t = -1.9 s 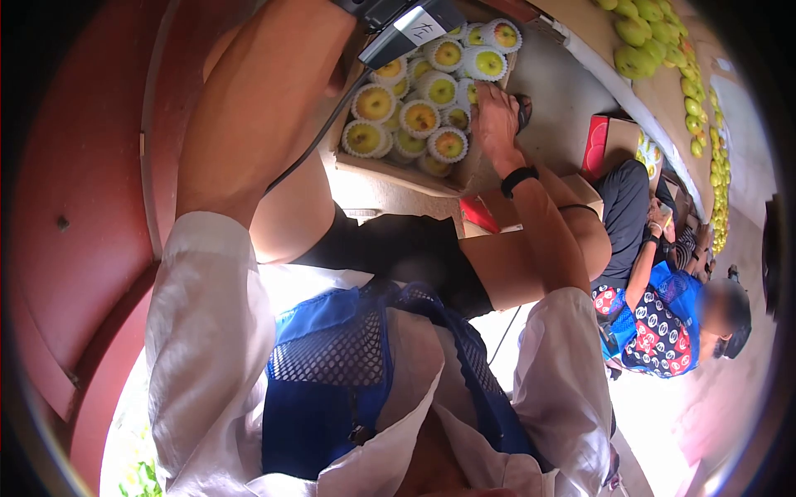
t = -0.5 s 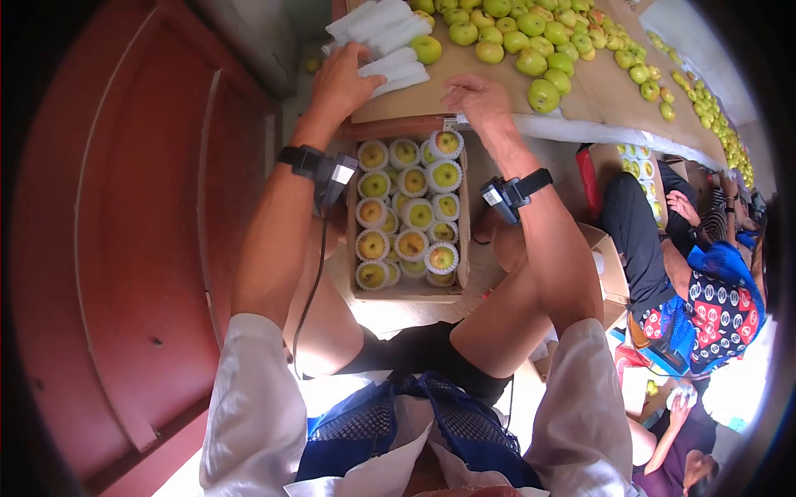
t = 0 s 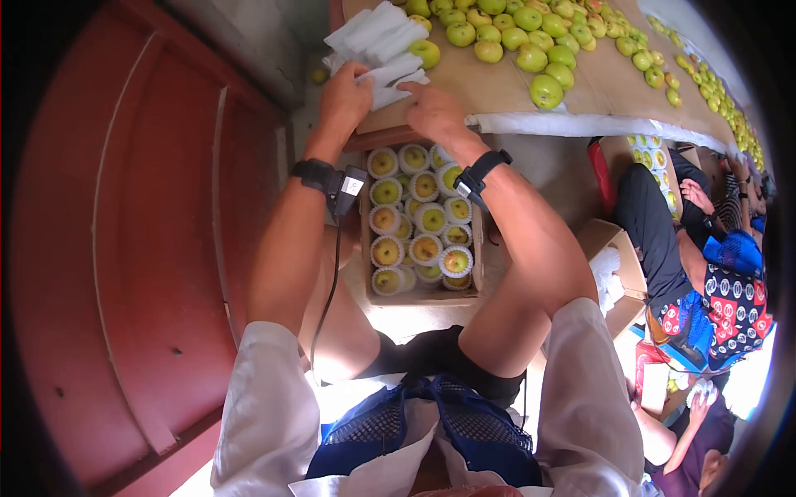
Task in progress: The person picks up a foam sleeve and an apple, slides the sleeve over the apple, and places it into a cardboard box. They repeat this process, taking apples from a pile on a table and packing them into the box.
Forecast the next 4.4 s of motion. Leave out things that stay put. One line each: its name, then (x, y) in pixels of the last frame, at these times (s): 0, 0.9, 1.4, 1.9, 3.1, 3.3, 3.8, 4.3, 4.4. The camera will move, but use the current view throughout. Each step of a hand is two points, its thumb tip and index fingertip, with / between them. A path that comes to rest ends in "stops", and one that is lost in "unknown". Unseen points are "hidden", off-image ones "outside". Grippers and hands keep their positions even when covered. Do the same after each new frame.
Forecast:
white foam net sleeve: (392, 72) (397, 62) (424, 71) hidden (467, 70) (466, 60) (440, 64) (444, 73) (444, 74)
left hand: (371, 78)/(363, 69) (379, 65)/(386, 67) (422, 64)/(415, 66) unknown
right hand: (415, 108)/(404, 87) (413, 62)/(413, 55) (435, 69)/(438, 66) unknown

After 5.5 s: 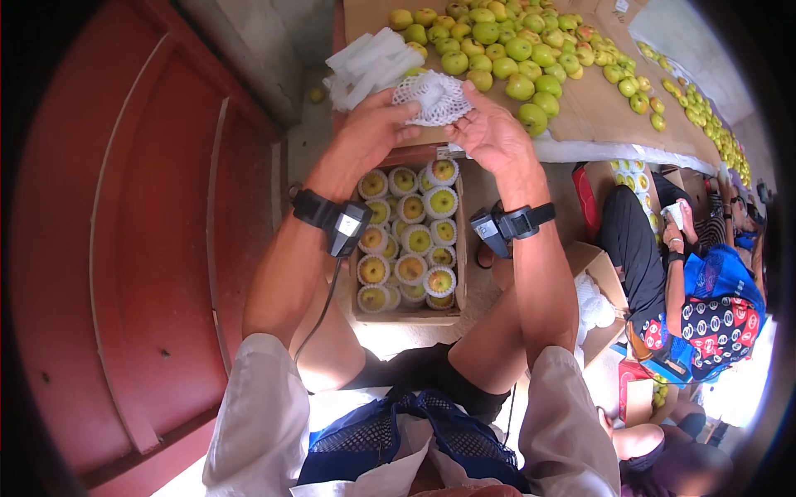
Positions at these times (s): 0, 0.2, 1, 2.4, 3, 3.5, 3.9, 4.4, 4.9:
left hand: (416, 104)/(421, 89) (416, 93)/(425, 79) (417, 104)/(418, 101) (404, 104)/(414, 85) (403, 100)/(407, 87) (403, 100)/(404, 88) (396, 84)/(418, 87) (402, 81)/(414, 72) (395, 76)/(405, 66)
right hand: (471, 84)/(453, 87) (470, 85)/(450, 86) (450, 99)/(445, 94) (424, 110)/(441, 101) (459, 94)/(456, 98) (447, 94)/(441, 100) (467, 88)/(452, 85) (510, 91)/(506, 97) (527, 108)/(540, 122)

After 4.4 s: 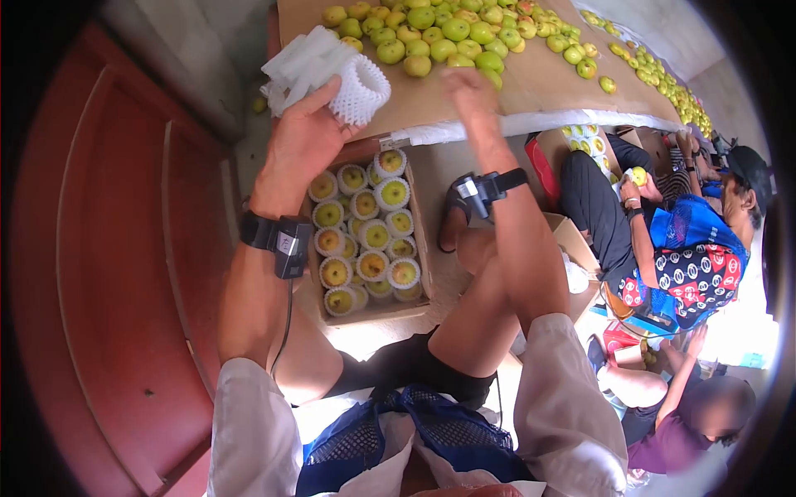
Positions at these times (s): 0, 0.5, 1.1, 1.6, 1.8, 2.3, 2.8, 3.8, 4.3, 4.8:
white foam net sleeve: (359, 91) (352, 85) (342, 80) (330, 79) (331, 78) (342, 78) (378, 94) (408, 89) (407, 95) (409, 104)
green apple: (488, 83) (471, 98) (461, 109) (406, 103) stops
left hand: (331, 78)/(344, 66) (324, 74)/(335, 62) (312, 74)/(321, 56) (307, 72)/(314, 54) (303, 72)/(316, 55) (314, 69)/(325, 54) (349, 74)/(373, 70) (385, 71)/(398, 69) (385, 81)/(392, 85) (383, 88)/(376, 91)
right hand: (448, 72)/(444, 78) (468, 87)/(484, 99) (457, 125)/(468, 89) (405, 120)/(413, 82) (407, 122)/(414, 84) (415, 106)/(431, 70) (409, 67)/(382, 75) (430, 66)/(420, 69) (420, 76)/(423, 84) (421, 80)/(429, 89)

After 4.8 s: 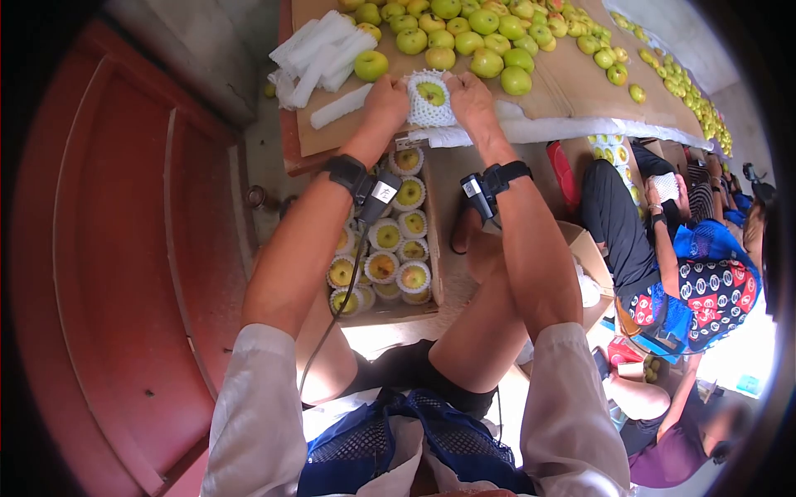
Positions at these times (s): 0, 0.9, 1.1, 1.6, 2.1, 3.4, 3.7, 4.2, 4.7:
white foam net sleeve: (429, 99) (433, 91) (435, 89) (439, 87) (437, 82) (437, 87) (428, 87) (446, 82) (437, 93)
green apple: (430, 98) (434, 85) (436, 83) (439, 80) (437, 76) (436, 82) (427, 81) (448, 76) (437, 93)
left hand: (402, 81)/(394, 83) (399, 72)/(398, 78) (399, 70)/(399, 75) (403, 68)/(405, 73) (396, 64)/(404, 69) (394, 62)/(407, 66) (376, 51)/(397, 68) (436, 70)/(417, 69) (436, 116)/(400, 66)
right hand: (444, 75)/(452, 85) (455, 60)/(454, 69) (459, 57)/(457, 66) (464, 52)/(459, 61) (470, 46)/(460, 55) (484, 60)/(455, 57) (473, 64)/(448, 56) (485, 67)/(462, 59) (484, 57)/(452, 61)

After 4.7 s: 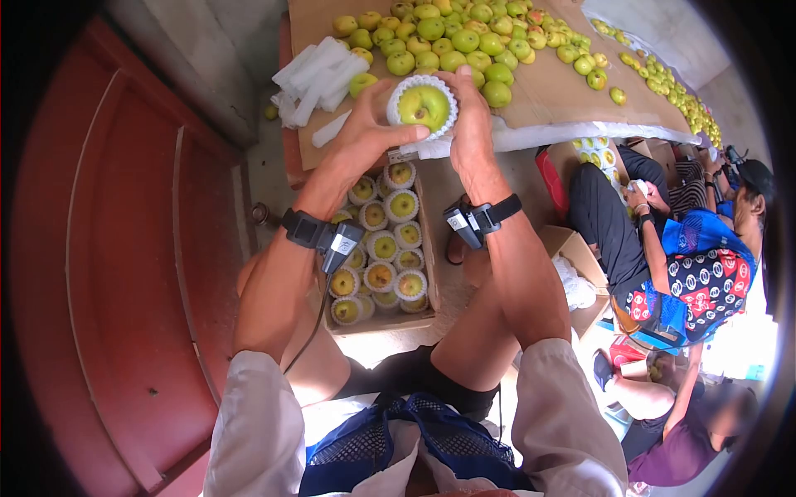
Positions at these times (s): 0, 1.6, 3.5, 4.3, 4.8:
white foam net sleeve: (422, 108) (286, 179) (360, 308) (415, 341) (403, 333)
green apple: (422, 108) (287, 178) (361, 304) (417, 337) (404, 329)
left hand: (421, 128)/(389, 86) (369, 122)/(360, 106) (358, 236)/(360, 229) (397, 297)/(422, 276) (400, 287)/(413, 272)
right hand: (462, 73)/(434, 78) (400, 94)/(398, 95) (411, 270)/(395, 240) (429, 277)/(427, 246) (426, 303)/(411, 274)

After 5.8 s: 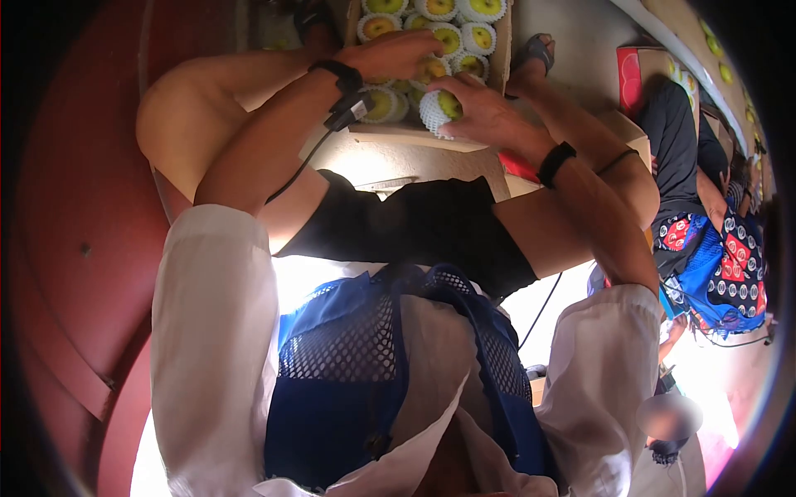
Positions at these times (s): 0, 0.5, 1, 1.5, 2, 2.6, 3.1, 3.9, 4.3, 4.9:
right hand: (448, 129)/(434, 89) (445, 122)/(429, 87) (455, 122)/(425, 102) (448, 114)/(424, 101) (450, 108)/(434, 95) outside unknown

